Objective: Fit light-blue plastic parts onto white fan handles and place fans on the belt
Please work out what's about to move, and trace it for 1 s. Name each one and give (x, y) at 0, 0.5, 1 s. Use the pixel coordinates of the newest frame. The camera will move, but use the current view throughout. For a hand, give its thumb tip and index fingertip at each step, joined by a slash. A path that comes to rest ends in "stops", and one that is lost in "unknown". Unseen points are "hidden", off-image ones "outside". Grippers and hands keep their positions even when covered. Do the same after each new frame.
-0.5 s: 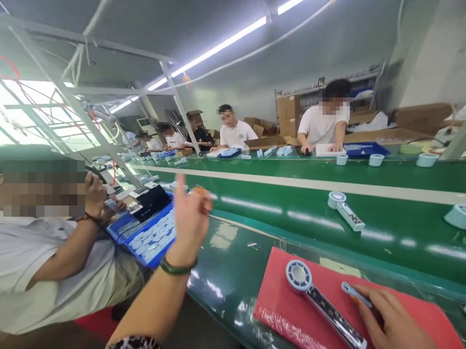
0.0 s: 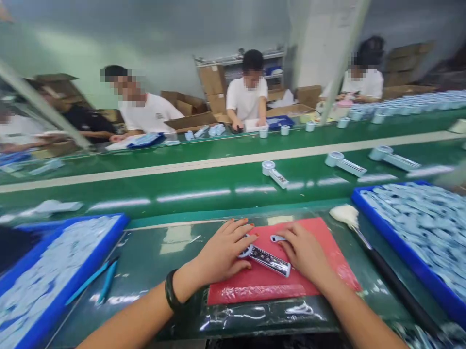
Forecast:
light-blue plastic cover: (279, 238) (265, 250) (272, 259)
left hand: (248, 263)/(256, 239) (267, 264)/(271, 248) (267, 265)/(268, 263)
right hand: (281, 238)/(273, 236) (277, 251)/(275, 249) (276, 261)/(273, 263)

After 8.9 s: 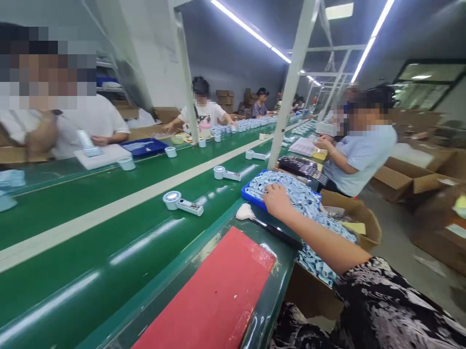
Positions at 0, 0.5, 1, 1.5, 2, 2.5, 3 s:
white handheld fan: hidden hidden (203, 326) (201, 329) (183, 346) (204, 342) outside
light-blue plastic cover: hidden hidden (234, 268) (234, 259) (194, 330) (213, 330) (210, 338)
right hand: (264, 199)/(265, 200) (265, 197)/(263, 198) (236, 251)/(227, 261) (236, 263)/(233, 262) (210, 323)/(203, 320) (211, 333)/(200, 326) outside/(201, 333)

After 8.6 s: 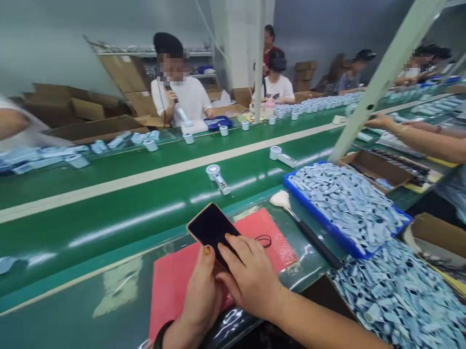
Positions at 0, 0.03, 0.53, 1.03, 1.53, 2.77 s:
smartphone: (215, 233) (209, 234) (193, 244) (194, 240) (196, 244) (201, 248)
left hand: (213, 243)/(221, 236) (205, 241)/(215, 236) (180, 238)/(198, 231) unknown
right hand: (218, 270)/(218, 245) (214, 269)/(213, 244) (208, 236)/(202, 221) (210, 235)/(203, 227) (215, 234)/(204, 227) (217, 235)/(209, 229)

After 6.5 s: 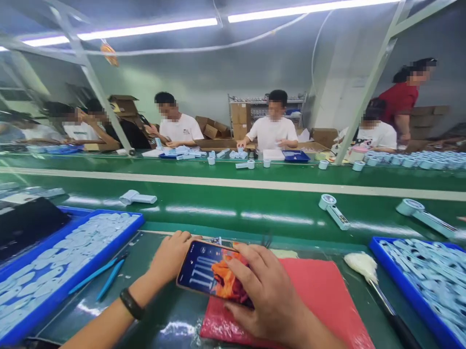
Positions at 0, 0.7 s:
smartphone: (216, 272) (243, 260)
right hand: (227, 308)/(226, 261) (252, 286)/(254, 247)

